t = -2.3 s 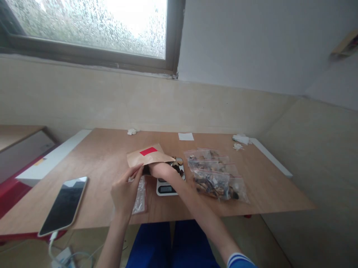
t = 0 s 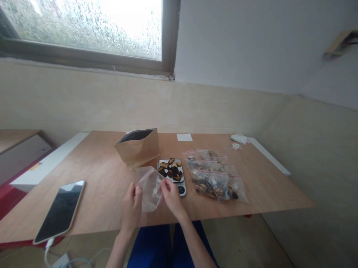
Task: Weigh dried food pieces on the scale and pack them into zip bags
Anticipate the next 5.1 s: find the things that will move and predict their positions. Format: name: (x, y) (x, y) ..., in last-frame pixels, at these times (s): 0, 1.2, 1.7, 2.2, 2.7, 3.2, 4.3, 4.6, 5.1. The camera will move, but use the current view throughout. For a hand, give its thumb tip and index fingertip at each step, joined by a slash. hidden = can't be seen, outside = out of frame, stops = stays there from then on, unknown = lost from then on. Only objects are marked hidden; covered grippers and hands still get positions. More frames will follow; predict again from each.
clear zip bag: (149, 188) (152, 177) (151, 177) (152, 177) (153, 179) (152, 180) stops
left hand: (139, 186)/(139, 195) (144, 170)/(143, 177) (143, 171)/(142, 179) (145, 171)/(144, 177) stops
right hand: (161, 179)/(160, 188) (173, 173)/(174, 164) (176, 172)/(174, 163) (175, 156)/(173, 153) (166, 159)/(160, 156) (178, 178)/(174, 177) (171, 178)/(166, 178) (173, 176)/(168, 175) (158, 166)/(156, 159)

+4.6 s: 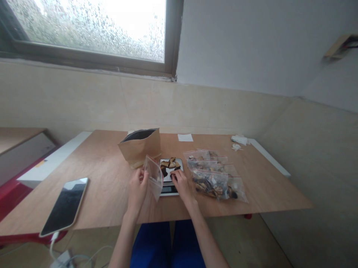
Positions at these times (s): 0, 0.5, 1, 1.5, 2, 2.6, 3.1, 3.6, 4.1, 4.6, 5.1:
bunch of dark dried food slices: (170, 167) (170, 167) (170, 167) (170, 167) (170, 167) (170, 167) (170, 167) (170, 167) (165, 167) (162, 167) (164, 173)
left hand: (147, 171)/(147, 177) (148, 171)/(148, 176) (147, 171)/(147, 178) (147, 172)/(147, 178) (150, 172)/(149, 176) (142, 172)/(143, 172) (140, 172)/(141, 173) (143, 173)/(145, 176) (147, 173)/(149, 176) (143, 174)/(145, 174) (143, 174)/(145, 176)
right hand: (174, 175)/(169, 174) (159, 164)/(157, 158) (172, 172)/(172, 162) (178, 170)/(173, 168) (160, 162)/(156, 160) (162, 161)/(163, 156) (164, 170)/(168, 163) (172, 168)/(169, 168) (160, 161)/(157, 161) (162, 167)/(160, 161) (166, 171)/(161, 168)

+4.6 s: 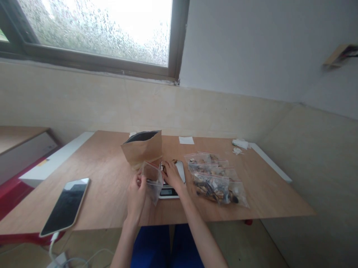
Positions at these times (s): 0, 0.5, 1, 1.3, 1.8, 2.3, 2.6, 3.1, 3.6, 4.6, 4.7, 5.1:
clear zip bag: (153, 182) (153, 183) (153, 184) (153, 182) (154, 182) (154, 180) (156, 176) (166, 184) (169, 186) stops
bunch of dark dried food slices: (164, 170) (166, 175) (150, 177) (151, 178) (152, 177) (152, 176) (157, 178) (169, 187) (172, 190) stops
left hand: (144, 175)/(146, 176) (145, 176)/(146, 178) (145, 175)/(147, 178) (144, 174)/(146, 179) (146, 174)/(147, 178) (144, 173)/(146, 179) (148, 175)/(151, 178) (149, 175)/(152, 176) (150, 176)/(152, 178) (157, 176)/(157, 176) stops
right hand: (163, 170)/(161, 164) (167, 173)/(162, 171) (156, 165)/(154, 161) (171, 166)/(167, 162) (173, 164)/(169, 162) (161, 179)/(166, 167) (164, 179)/(163, 173) (182, 173)/(176, 174) (191, 174)/(184, 177) stops

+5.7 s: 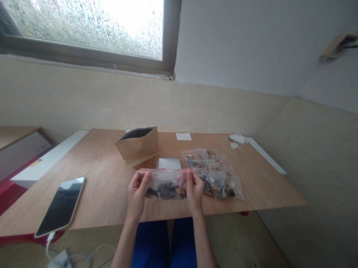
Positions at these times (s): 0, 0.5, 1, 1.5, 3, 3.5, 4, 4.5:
left hand: (149, 173)/(152, 177) (154, 175)/(155, 176) (153, 176)/(154, 175) (159, 177)/(161, 179) (166, 180)/(167, 181) (163, 181)/(163, 181) (160, 180)/(161, 183) (148, 175)/(158, 184)
right hand: (189, 170)/(180, 175) (187, 171)/(179, 175) (180, 174)/(177, 175) (174, 176)/(173, 176) (170, 178)/(170, 179) (166, 179)/(165, 179) (171, 177)/(166, 183) (182, 172)/(172, 185)

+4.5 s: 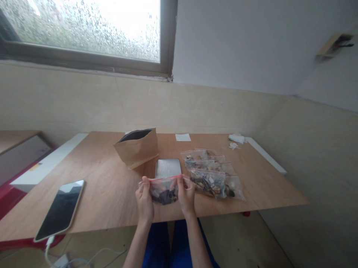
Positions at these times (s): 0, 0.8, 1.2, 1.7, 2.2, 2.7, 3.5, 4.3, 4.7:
clear zip bag: (164, 191) (208, 190) (203, 194) (202, 194) (202, 194) (202, 194) (202, 193) (145, 174) (141, 192)
bunch of dark dried food slices: (165, 196) (208, 198) (202, 204) (201, 203) (201, 203) (201, 203) (201, 202) hidden hidden
left hand: (147, 177)/(157, 186) (150, 177)/(163, 185) (139, 178)/(149, 186) (130, 166)/(112, 159) (132, 156)/(129, 152) (131, 164)/(123, 159) (128, 179)/(127, 175) (144, 183)/(152, 185) (138, 184)/(143, 184)
right hand: (181, 173)/(172, 186) (224, 171)/(218, 175) (212, 180)/(215, 172) (209, 178)/(212, 171) (209, 178)/(211, 172) (209, 179)/(211, 172) (202, 184)/(199, 180) (150, 171)/(146, 172) (137, 186)/(140, 182)

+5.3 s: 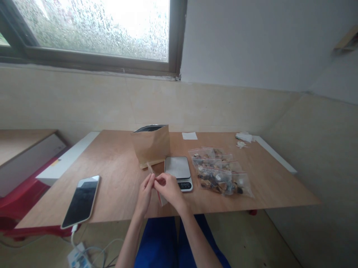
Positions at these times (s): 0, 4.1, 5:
clear zip bag: (157, 185) (153, 172) (153, 171)
right hand: (154, 180)/(153, 184) (151, 179)/(147, 168) (156, 173)/(153, 165)

